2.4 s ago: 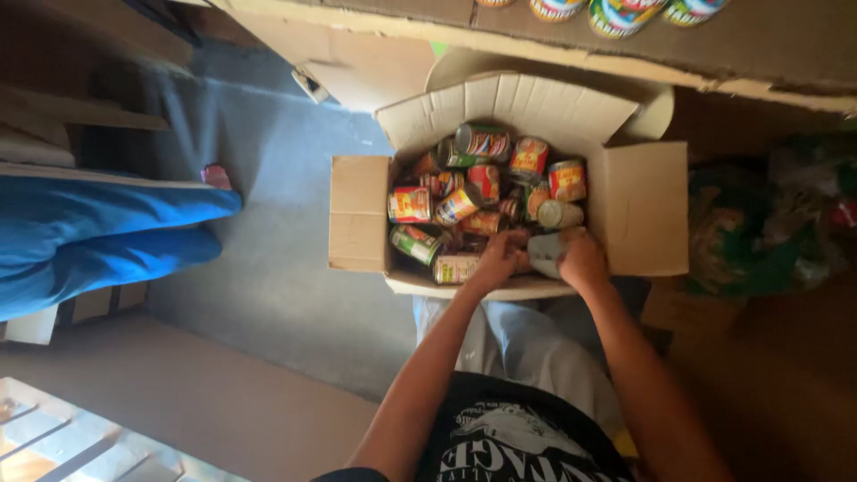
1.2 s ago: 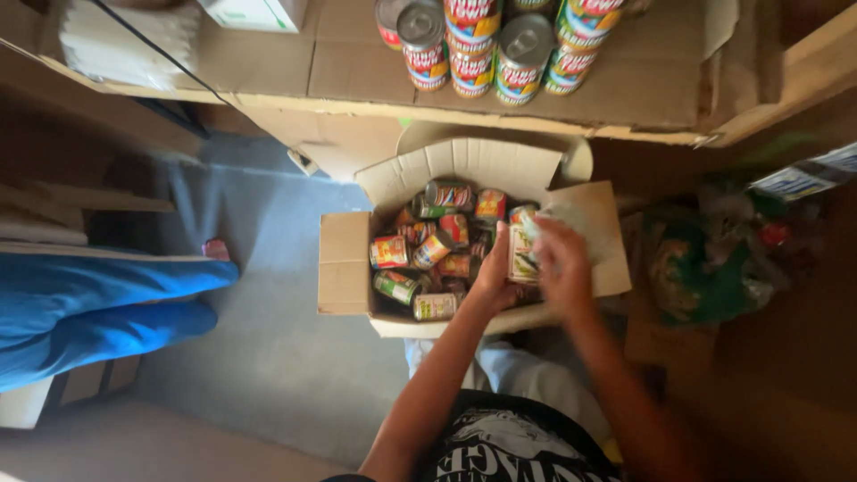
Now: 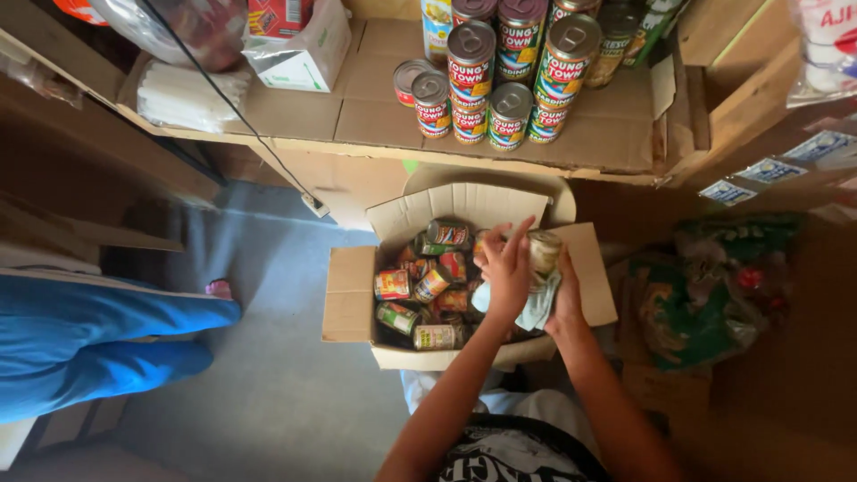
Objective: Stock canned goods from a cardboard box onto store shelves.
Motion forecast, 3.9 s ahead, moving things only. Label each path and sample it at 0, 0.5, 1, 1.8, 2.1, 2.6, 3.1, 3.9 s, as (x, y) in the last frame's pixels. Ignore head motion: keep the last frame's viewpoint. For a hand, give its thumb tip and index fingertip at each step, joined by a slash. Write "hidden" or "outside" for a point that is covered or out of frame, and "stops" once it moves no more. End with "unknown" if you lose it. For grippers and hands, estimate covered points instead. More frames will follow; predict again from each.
white and yellow-green Young's Town can: (541, 254) (528, 271) (535, 273) (545, 276) (541, 272) (516, 271) hidden hidden
pale wiping cloth: (533, 301) (564, 284) (501, 252) (526, 280) (534, 299) (549, 279) (507, 254) (528, 289)
left hand: (526, 243)/(529, 222) (512, 248)/(510, 235) (509, 251)/(527, 247) (524, 241)/(525, 227) (526, 246)/(524, 231) (531, 275)/(510, 244) (506, 258)/(520, 255) (501, 262)/(518, 264)
right hand: (567, 247)/(528, 241) (595, 240)/(574, 259) (508, 253)/(503, 225) (571, 230)/(539, 231) (569, 242)/(538, 249) (539, 249)/(543, 252) (511, 265)/(512, 255) (541, 298)/(528, 270)

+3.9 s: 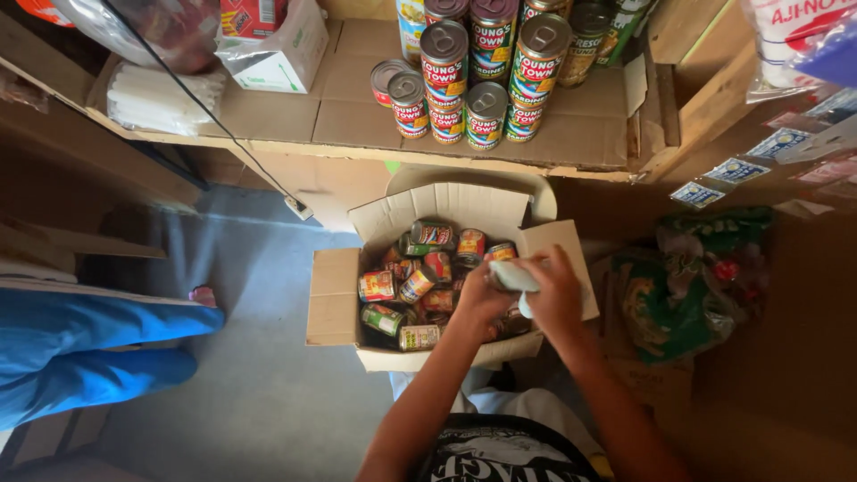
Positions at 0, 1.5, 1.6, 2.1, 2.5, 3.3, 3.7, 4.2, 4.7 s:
white and yellow-green Young's Town can: hidden (498, 255) (501, 257) hidden hidden (425, 192) (393, 170) (383, 135) (391, 107)
pale wiping cloth: (516, 280) (523, 261) (512, 264) (507, 261) (502, 252) (414, 262) (353, 241) (351, 209) (331, 199)
left hand: (489, 256)/(506, 257) (508, 267)/(500, 225) (508, 263)/(493, 222) (515, 269)/(504, 223) (503, 274)/(504, 231) (400, 210)/(395, 160) (363, 186)/(351, 141) (331, 154)/(316, 106) (348, 126)/(331, 80)
right hand: (529, 288)/(516, 261) (518, 271)/(526, 242) (508, 264)/(522, 236) (502, 275)/(520, 234) (493, 246)/(513, 209) (420, 220)/(425, 207) (351, 211)/(368, 178) (346, 163)/(364, 142) (334, 182)/(326, 135)

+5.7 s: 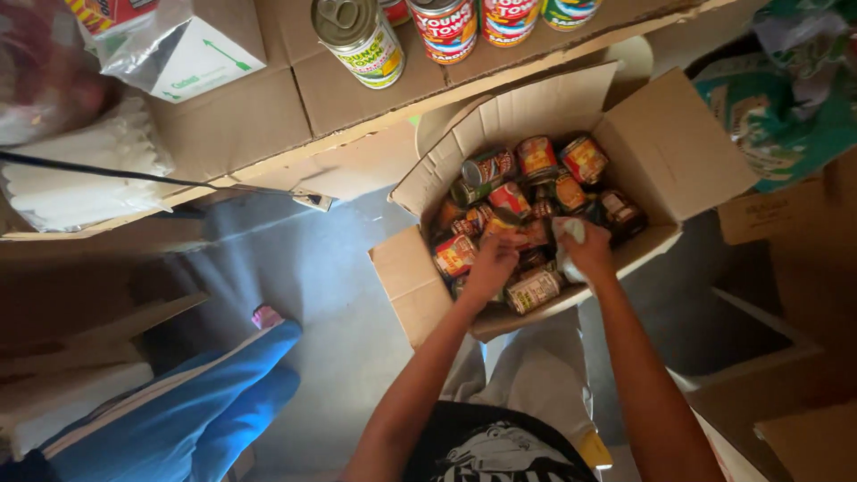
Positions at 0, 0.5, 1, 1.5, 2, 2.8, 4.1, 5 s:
red and yellow can with blue stripe: (509, 201) (515, 196) (532, 200) (495, 229) (494, 236) hidden (653, 224) (658, 209)
pale wiping cloth: (569, 246) (584, 232) (563, 228) (514, 252) (537, 301) (625, 275) (619, 259) (631, 238)
left hand: (515, 253)/(516, 238) (520, 257)/(521, 238) (502, 253)/(504, 240) (469, 206)/(512, 220) (451, 249)/(483, 206) (574, 219)/(613, 208) (656, 243)/(662, 207) (676, 234)/(663, 209)
right hand: (560, 232)/(560, 219) (513, 196)/(535, 195) (528, 196)/(546, 179) (502, 258)/(505, 213) (563, 234)/(563, 197) (673, 290)/(642, 265) (722, 189)/(666, 194) (741, 180)/(674, 195)

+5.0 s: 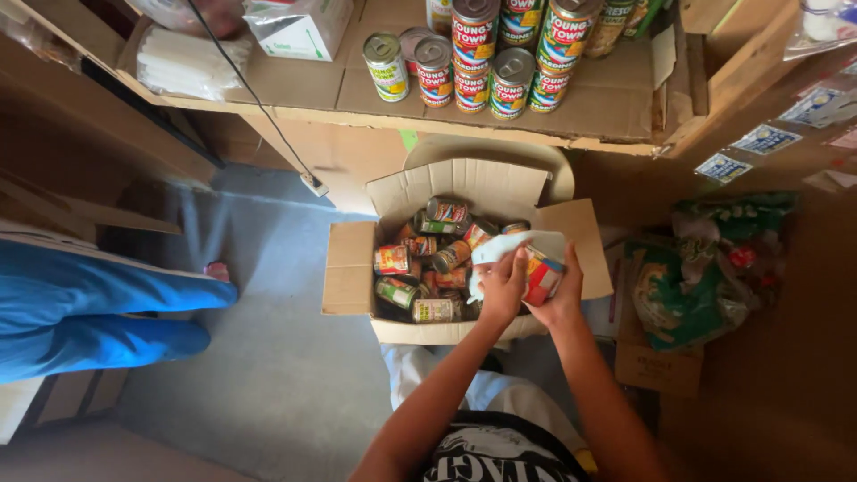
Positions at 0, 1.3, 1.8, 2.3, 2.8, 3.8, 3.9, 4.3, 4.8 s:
red and yellow can with blue stripe: (538, 277) (532, 267) (520, 255) (527, 252) (529, 253) (514, 257) (512, 253) (510, 250) (499, 241)
pale wiping cloth: (499, 254) (545, 309) (542, 240) (553, 266) (551, 278) (542, 261) (544, 266) (538, 274) (550, 260)
left hand: (523, 255)/(524, 242) (535, 262)/(524, 236) (537, 268)/(512, 215) (539, 275)/(525, 218) (541, 280)/(522, 218) (531, 282)/(513, 222) (530, 279)/(509, 220) (526, 277)/(509, 216) (484, 227)/(500, 226)
right hand: (573, 243)/(535, 239) (570, 239)/(551, 257) (541, 253)/(554, 237) (547, 258)/(573, 223) (555, 244)/(561, 232) (536, 264)/(527, 252) (541, 267)/(533, 254) (540, 258)/(535, 248) (569, 241)/(566, 234)

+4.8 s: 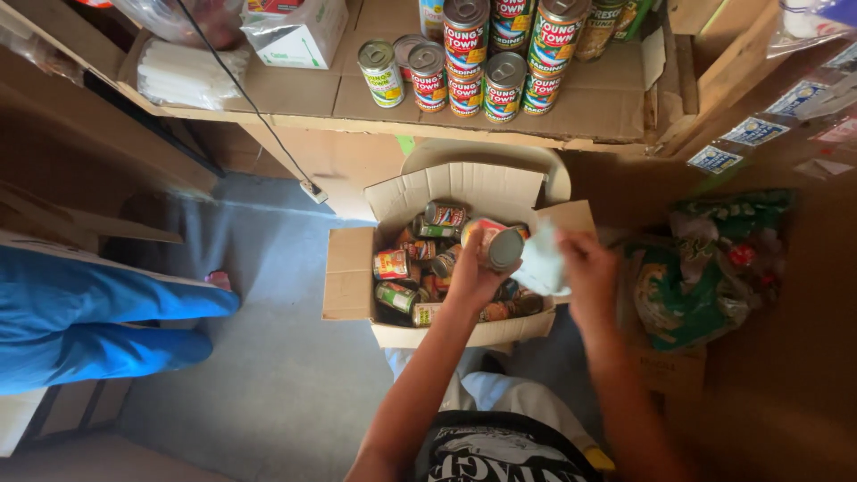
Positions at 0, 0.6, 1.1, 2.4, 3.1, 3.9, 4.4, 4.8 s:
red and yellow can with blue stripe: (493, 245) (505, 254) (495, 252) (507, 274) (503, 263) (501, 262) (492, 253) (484, 267)
pale wiping cloth: (542, 262) (520, 267) (538, 273) (522, 280) (519, 278) (519, 270) (516, 295) (517, 262)
left hand: (477, 231)/(493, 229) (486, 239)/(505, 240) (483, 239)/(495, 242) (486, 253)/(513, 260) (485, 244)/(517, 253) (485, 242)/(518, 254) (462, 241)/(495, 239) (469, 251)/(476, 247)
right hand: (560, 243)/(557, 236) (511, 285)/(501, 269) (539, 289)/(530, 279) (520, 282)/(517, 273) (519, 291)/(519, 281) (523, 280)/(519, 274) (530, 279)/(524, 272) (527, 259)/(529, 248)

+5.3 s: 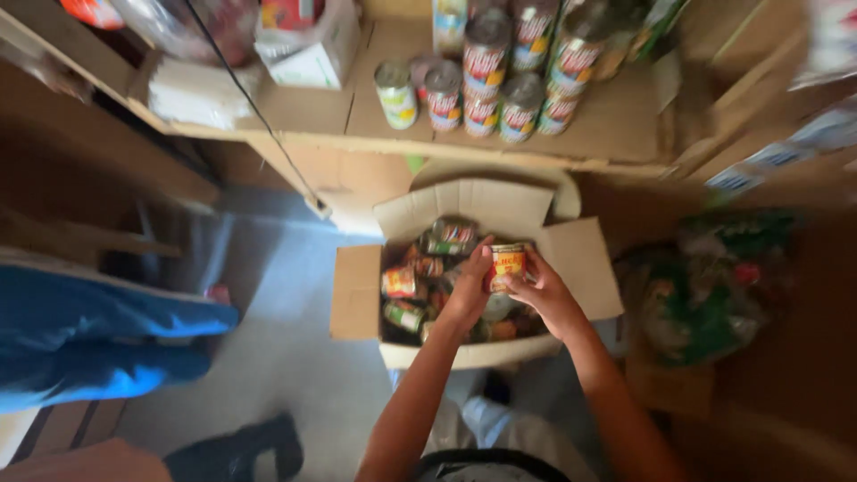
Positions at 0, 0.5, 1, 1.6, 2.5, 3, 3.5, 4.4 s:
red and yellow can with blue stripe: (506, 266) outside hidden outside outside outside outside outside
left hand: (483, 250)/(496, 237) outside outside outside outside outside outside outside
right hand: (509, 277)/(510, 251) outside unknown

